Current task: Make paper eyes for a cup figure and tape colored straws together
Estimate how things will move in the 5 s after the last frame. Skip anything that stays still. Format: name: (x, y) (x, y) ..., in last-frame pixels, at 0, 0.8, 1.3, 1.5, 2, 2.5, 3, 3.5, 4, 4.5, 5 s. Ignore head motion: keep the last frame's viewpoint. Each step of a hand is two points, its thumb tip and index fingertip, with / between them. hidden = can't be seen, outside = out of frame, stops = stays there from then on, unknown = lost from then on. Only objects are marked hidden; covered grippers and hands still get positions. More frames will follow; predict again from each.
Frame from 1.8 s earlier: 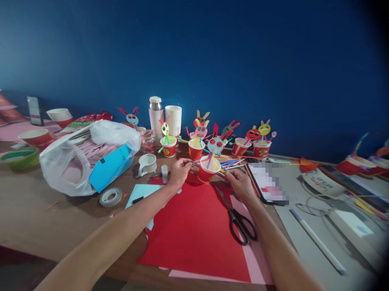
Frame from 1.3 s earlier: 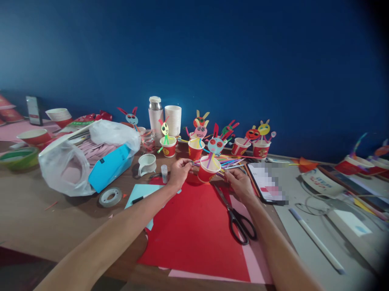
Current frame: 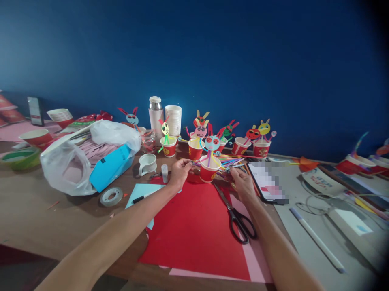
red paper cup figure with blue bunny face and straw arms: (210, 162) (211, 163) (210, 164) (213, 152) (215, 152) (215, 152) (216, 152) (215, 152) (215, 152) (212, 164) (214, 164)
right hand: (231, 168)/(227, 173) (238, 165)/(231, 166) (219, 166)/(216, 166) (201, 164)/(200, 166) (196, 167)/(199, 166) (197, 170)/(201, 168) (198, 168)/(201, 166) (197, 170)/(200, 167) (198, 165)/(198, 165) (190, 216)/(188, 219) (188, 225)/(187, 229)

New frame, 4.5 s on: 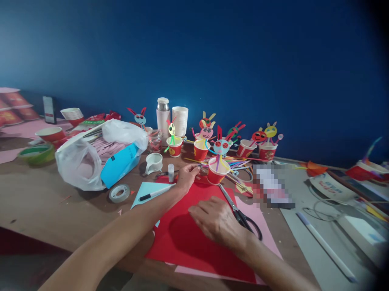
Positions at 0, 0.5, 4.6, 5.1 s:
right hand: (197, 215)/(195, 218) (194, 224)/(193, 228) unknown

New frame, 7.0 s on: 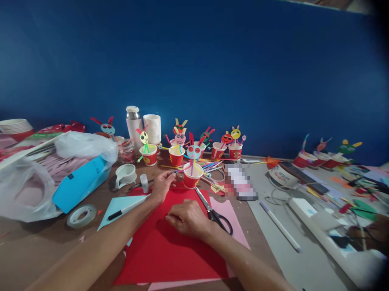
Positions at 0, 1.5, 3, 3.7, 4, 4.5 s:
left hand: (177, 174)/(177, 173) (175, 176)/(176, 171) (172, 179)/(171, 170) (123, 186)/(122, 192) (131, 189)/(134, 191) (134, 190)/(137, 192)

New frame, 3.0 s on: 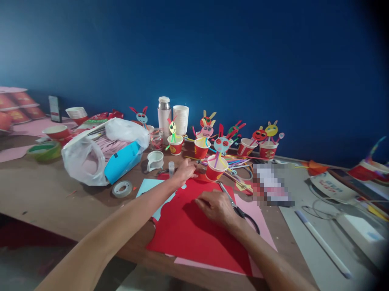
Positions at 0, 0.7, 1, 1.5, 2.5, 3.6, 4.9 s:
slim pen with black grip: (167, 171) (167, 171) (167, 171) (167, 169) (213, 186) (254, 173) (242, 161)
left hand: (197, 169)/(196, 161) (154, 168)/(154, 174) (160, 173)/(161, 175) (162, 174)/(164, 176) (198, 197)/(203, 192) (204, 198)/(206, 196) (217, 144)/(213, 147)
right hand: (197, 199)/(201, 205) (194, 205)/(196, 210) (193, 206)/(196, 211) (193, 206)/(195, 211) (212, 185)/(207, 188) (262, 166)/(255, 170) (225, 152)/(226, 152)

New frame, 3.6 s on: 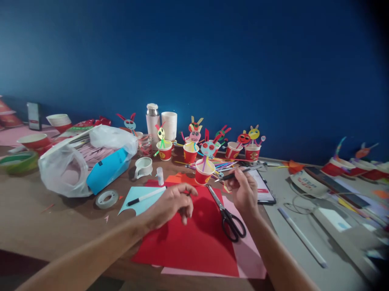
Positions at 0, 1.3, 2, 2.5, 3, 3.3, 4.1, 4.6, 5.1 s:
slim pen with black grip: (234, 175) (224, 164) (222, 166) (221, 166) (220, 166) (221, 166) (223, 165) stops
left hand: (189, 202)/(191, 200) (202, 148)/(199, 152) (202, 149)/(202, 151) stops
right hand: (242, 167)/(236, 172) (210, 156)/(210, 155) stops

